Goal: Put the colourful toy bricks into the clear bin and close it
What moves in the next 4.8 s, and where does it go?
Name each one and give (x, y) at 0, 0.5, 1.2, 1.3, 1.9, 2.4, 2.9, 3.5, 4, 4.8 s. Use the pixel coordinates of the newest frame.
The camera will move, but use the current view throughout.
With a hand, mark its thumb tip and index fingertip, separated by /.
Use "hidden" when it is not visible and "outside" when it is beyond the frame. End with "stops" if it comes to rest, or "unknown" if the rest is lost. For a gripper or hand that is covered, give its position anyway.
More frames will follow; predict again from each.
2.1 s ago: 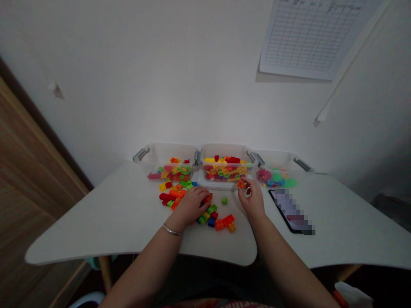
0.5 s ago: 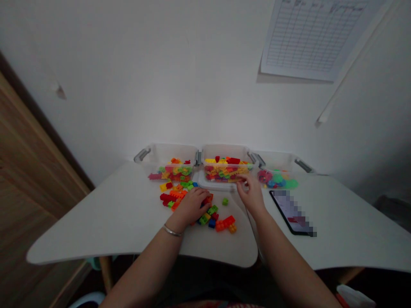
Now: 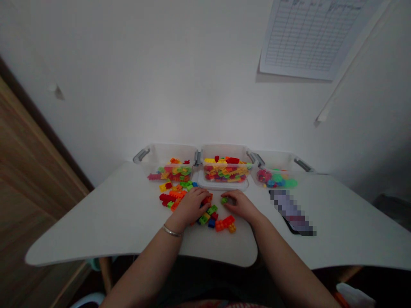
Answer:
small green brick: (224, 200) (228, 194) (244, 161) (243, 161) (244, 162) hidden hidden hidden hidden hidden
long orange brick: (228, 222) (228, 222) (228, 222) (228, 222) (228, 222) (228, 222) (226, 206) (225, 200) (230, 185) (225, 160)
small yellow brick: (232, 228) (232, 228) (232, 228) (232, 228) (232, 228) (232, 228) (231, 216) (230, 204) stops
right hand: (226, 204)/(221, 198) (229, 197)/(226, 192) (245, 166)/(245, 160) (242, 168)/(243, 160) (243, 176)/(248, 162) (225, 222)/(219, 211) (226, 213)/(222, 203) (226, 206)/(225, 194) (233, 189)/(232, 182) (229, 167)/(228, 157)

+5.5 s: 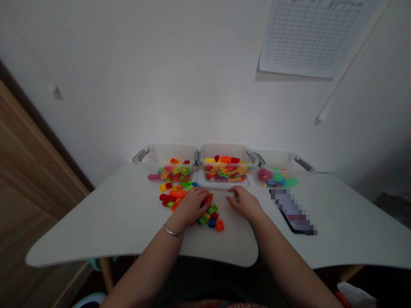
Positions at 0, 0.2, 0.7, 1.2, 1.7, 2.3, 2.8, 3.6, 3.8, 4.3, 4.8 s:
small yellow brick: (232, 201) (232, 201) (233, 187) (228, 161) hidden hidden hidden hidden hidden hidden hidden
small orange brick: hidden hidden hidden hidden hidden (211, 196) (214, 197) (221, 194) (231, 182) (243, 160) hidden
right hand: (229, 198)/(229, 193) (228, 202)/(228, 198) (231, 188)/(228, 186) (226, 171)/(224, 160) (223, 173)/(224, 158) (225, 191)/(222, 188) (218, 200)/(214, 198) (221, 195)/(219, 192) (231, 184)/(231, 182) (245, 162)/(242, 160) (218, 193)/(216, 182)

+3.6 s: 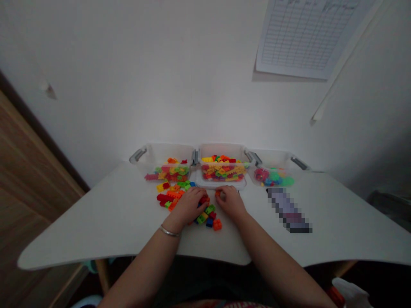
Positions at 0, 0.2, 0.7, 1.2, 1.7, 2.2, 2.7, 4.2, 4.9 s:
small orange brick: (218, 193) (228, 181) (240, 160) hidden hidden hidden hidden hidden hidden
pile of colourful toy bricks: (187, 202) (187, 202) (187, 202) (187, 202) (189, 202) (188, 201) (190, 200) (205, 200) (211, 200)
left hand: (206, 202)/(208, 198) (206, 203)/(208, 199) (207, 202)/(208, 198) (204, 195)/(209, 191) (187, 185)/(193, 182) (178, 183)/(180, 179) unknown
right hand: (219, 195)/(216, 192) (228, 183)/(228, 182) (241, 162)/(239, 159) (215, 192)/(213, 182) (202, 222)/(199, 202) (204, 218)/(197, 206) (203, 221)/(195, 211) (216, 215)/(213, 195) (229, 197)/(226, 190)

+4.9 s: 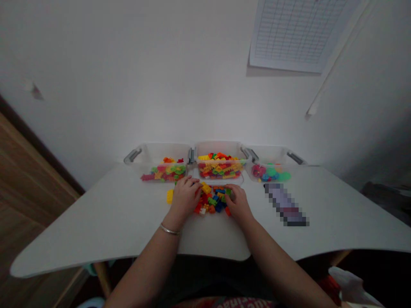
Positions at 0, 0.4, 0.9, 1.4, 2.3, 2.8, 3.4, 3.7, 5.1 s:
long yellow brick: (205, 188) (205, 188) (214, 193) (232, 164) (228, 157) stops
small green brick: hidden hidden hidden (226, 192) (226, 192) (226, 192) (226, 192) (227, 189) (239, 161)
left hand: (199, 188)/(202, 186) (200, 189)/(203, 183) (202, 194)/(207, 188) (202, 195)/(205, 193) (201, 199)/(204, 196) stops
right hand: (226, 195)/(223, 188) (215, 197)/(216, 189) (217, 196)/(216, 190) (233, 171)/(238, 165) (228, 184)/(228, 171) (230, 194)/(226, 190) (230, 192)/(228, 192) (230, 190)/(229, 190) (238, 172)/(242, 159)

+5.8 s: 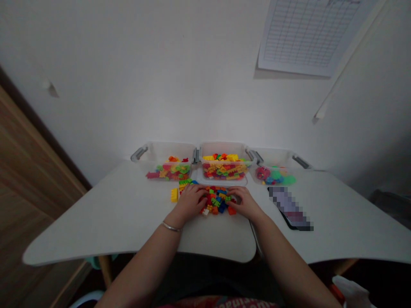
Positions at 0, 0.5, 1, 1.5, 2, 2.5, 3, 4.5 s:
small green brick: (228, 198) (237, 185) (244, 158) hidden hidden hidden hidden hidden
small green brick: hidden hidden hidden hidden (225, 197) (225, 197) (225, 197) (227, 186)
right hand: (227, 201)/(227, 195) (236, 187)/(237, 181) (246, 162)/(241, 159) (237, 169)/(237, 158) (237, 168)/(238, 157) (233, 188)/(229, 187) (230, 194)/(228, 194) (229, 188)/(228, 190)

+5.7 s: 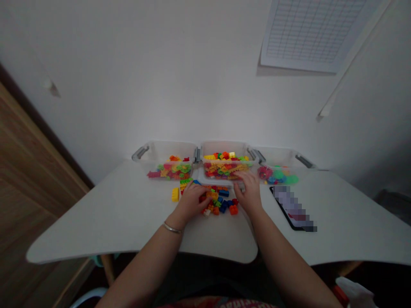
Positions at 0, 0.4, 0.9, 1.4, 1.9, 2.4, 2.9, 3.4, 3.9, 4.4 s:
yellow brick: (214, 195) (214, 195) (216, 197) (239, 174) (237, 156) stops
right hand: (235, 182)/(233, 174) (223, 200)/(220, 193) (222, 201)/(220, 196) (243, 180)/(244, 176) (243, 160)/(243, 156) (239, 171)/(239, 160) (232, 191)/(228, 190) stops

